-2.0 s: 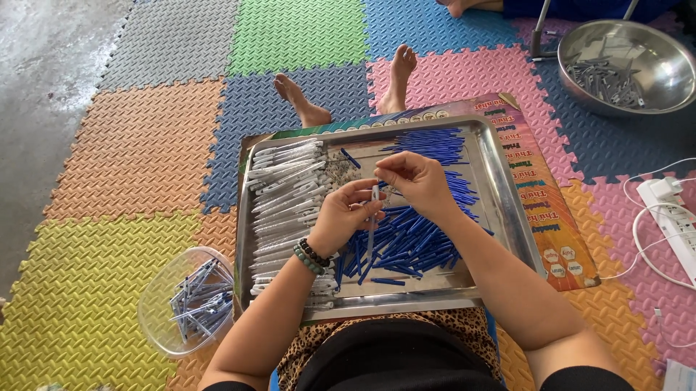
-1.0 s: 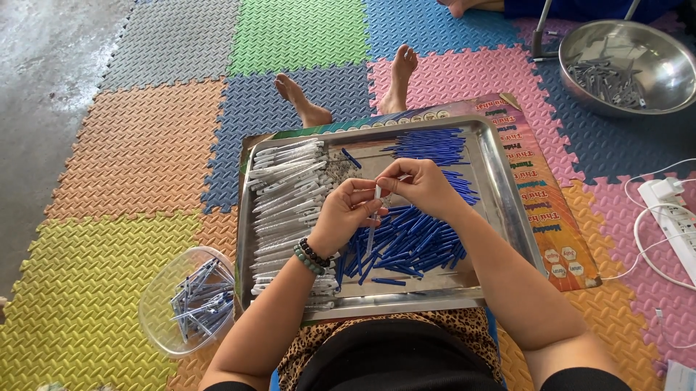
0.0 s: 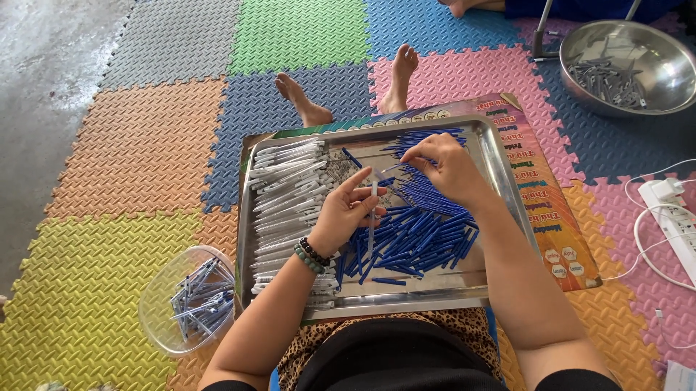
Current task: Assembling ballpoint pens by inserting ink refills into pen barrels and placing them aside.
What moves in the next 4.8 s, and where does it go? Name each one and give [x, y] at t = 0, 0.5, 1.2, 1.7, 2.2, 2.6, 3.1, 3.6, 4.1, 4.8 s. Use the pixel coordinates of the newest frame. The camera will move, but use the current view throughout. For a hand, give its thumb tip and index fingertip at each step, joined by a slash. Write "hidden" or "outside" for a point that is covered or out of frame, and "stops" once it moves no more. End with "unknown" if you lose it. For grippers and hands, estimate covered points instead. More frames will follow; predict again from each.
left hand: [375, 196]/[370, 168] [383, 208]/[386, 187] [374, 208]/[379, 180] [375, 199]/[377, 175] [378, 199]/[377, 172] [383, 205]/[385, 182] [384, 206]/[386, 184] [381, 201]/[378, 184] stops
right hand: [412, 161]/[406, 161] [398, 173]/[393, 169] [396, 258]/[400, 241] [391, 216]/[386, 213] [390, 183]/[385, 177] [395, 183]/[394, 178] [392, 176]/[391, 159] [385, 176]/[383, 164] [390, 174]/[380, 168] [384, 179]/[381, 182]

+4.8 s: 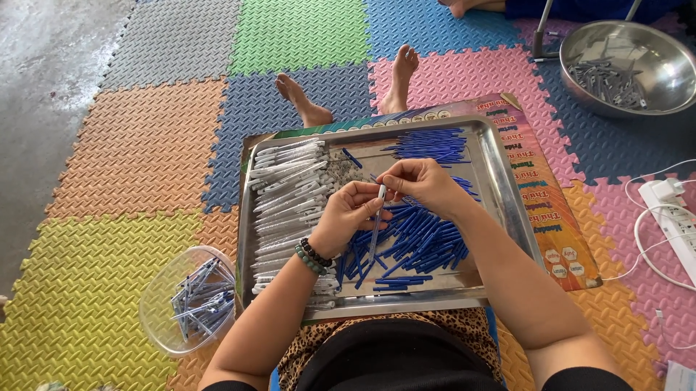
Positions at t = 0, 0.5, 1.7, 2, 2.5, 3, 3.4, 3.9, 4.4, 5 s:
clear pen barrel with white clip: [377, 220] [377, 221] [377, 220] [377, 220] [378, 220] [378, 221] [377, 222] [376, 218] [288, 172] [166, 257]
left hand: [378, 198]/[377, 188] [380, 199]/[377, 189] [379, 198]/[377, 189] [379, 198]/[378, 189] [379, 197]/[379, 190] [378, 198]/[378, 190] [380, 199]/[380, 191] [376, 195]/[374, 174] [281, 168]/[268, 133] [158, 255]/[140, 240]
right hand: [384, 179]/[381, 182] [384, 180]/[384, 185] [385, 178]/[385, 181] [385, 176]/[384, 179] [387, 174]/[384, 178] [388, 180]/[381, 182] [386, 183]/[383, 185] [389, 168]/[386, 168] [373, 197]/[371, 191] [374, 194]/[374, 190]

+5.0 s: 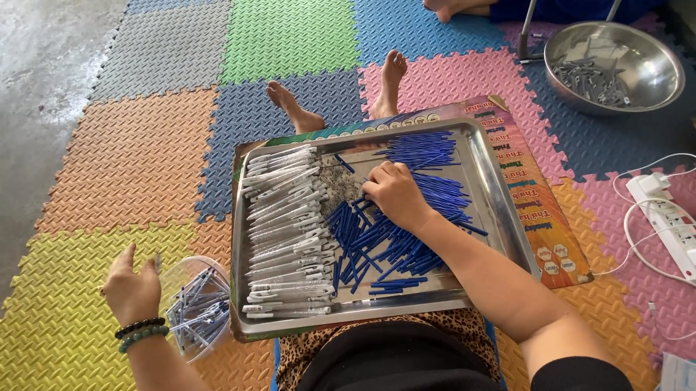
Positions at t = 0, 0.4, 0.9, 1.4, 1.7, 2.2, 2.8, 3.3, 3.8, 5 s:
clear pen barrel with white clip: [158, 264] hidden hidden hidden [359, 206] [362, 217] stops
left hand: [149, 262]/[130, 247] [280, 235]/[279, 217] [287, 224]/[289, 212] [329, 177]/[335, 144] [361, 192]/[354, 164] [360, 194]/[360, 175] [369, 198]/[365, 181] [370, 197]/[365, 183] [371, 199]/[366, 186] [365, 191]/[361, 172]
right hand: [367, 194]/[366, 190] [365, 192]/[373, 191] [368, 193]/[372, 190] [377, 200]/[380, 195] [379, 197]/[382, 192] [377, 166]/[380, 157] [369, 175]/[373, 170] [372, 174]/[375, 169] [368, 181]/[372, 175] [416, 159]/[413, 158]

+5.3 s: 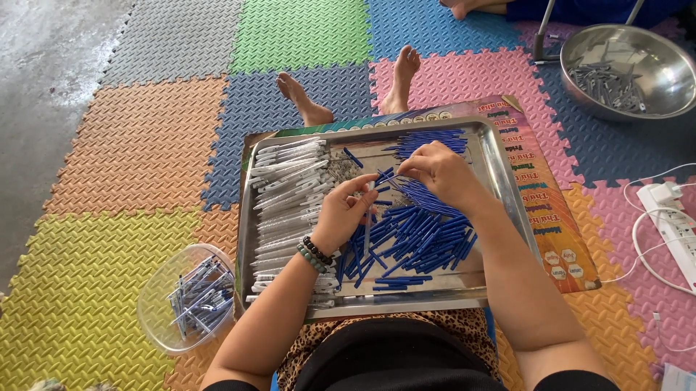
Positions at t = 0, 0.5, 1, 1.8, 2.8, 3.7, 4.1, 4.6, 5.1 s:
blue pen plunger tube: hidden hidden hidden [382, 205] [386, 177] [388, 166] [386, 166] [387, 168] [387, 173]
left hand: [375, 191]/[373, 175] [377, 196]/[377, 178] [382, 205]/[384, 190] [363, 184]/[360, 160] [373, 191]/[374, 176] [374, 190]/[373, 177] [379, 193]/[375, 180] [379, 193]/[376, 182] [380, 197]/[379, 186]
right hand: [404, 171]/[399, 171] [402, 173]/[395, 173] [398, 175]/[390, 176] [392, 211]/[397, 205] [396, 164]/[394, 159] [380, 177]/[385, 147] [383, 177]/[384, 141] [385, 174]/[383, 148] [388, 171]/[383, 153]

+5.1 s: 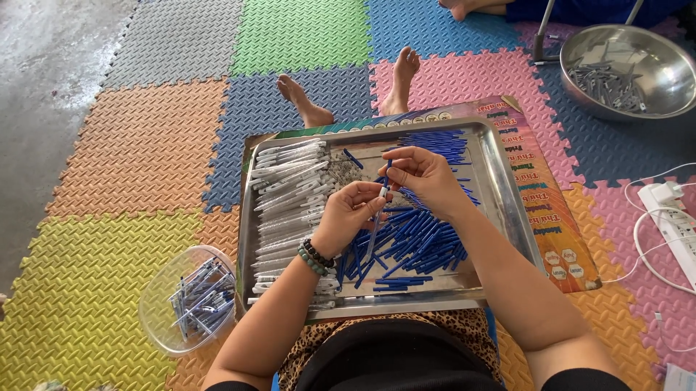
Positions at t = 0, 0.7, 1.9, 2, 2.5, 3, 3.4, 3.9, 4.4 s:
right hand: [388, 172]/[384, 153] [388, 178]/[383, 167] [392, 169]/[391, 169] [393, 169]/[393, 170] [396, 165]/[394, 165] [394, 172]/[394, 173] [395, 170]/[393, 174] [392, 172]/[395, 178] [392, 172]/[397, 180]

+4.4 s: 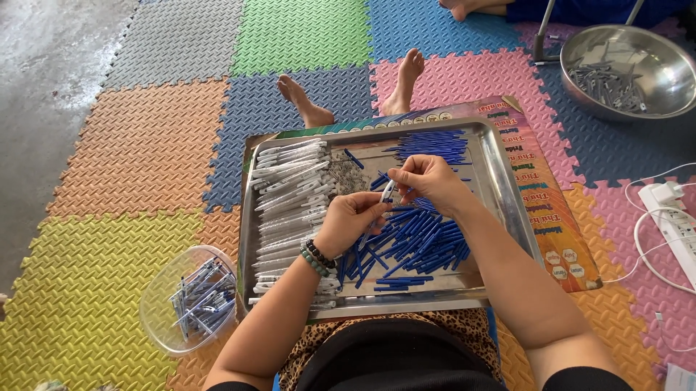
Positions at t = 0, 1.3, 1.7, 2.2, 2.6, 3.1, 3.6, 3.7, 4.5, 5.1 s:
clear pen barrel with white clip: [378, 213] [379, 212] [380, 210] [382, 209] [382, 211] [381, 214] [382, 212] [382, 212] [383, 212] [344, 191]
left hand: [381, 207]/[382, 197] [382, 203]/[384, 194] [382, 203]/[384, 190] [386, 209]/[385, 186] [386, 210]/[385, 188] [387, 213]/[385, 190] [385, 211]/[386, 191] [386, 211]/[386, 190] [387, 213]/[386, 191] [348, 186]/[337, 150]
right hand: [391, 172]/[397, 180] [394, 166]/[388, 167] [393, 161]/[391, 165] [396, 164]/[394, 165] [393, 168]/[390, 169] [391, 169]/[396, 176] [393, 167]/[393, 174] [394, 169]/[391, 173] [395, 168]/[397, 174] [385, 177]/[388, 174]

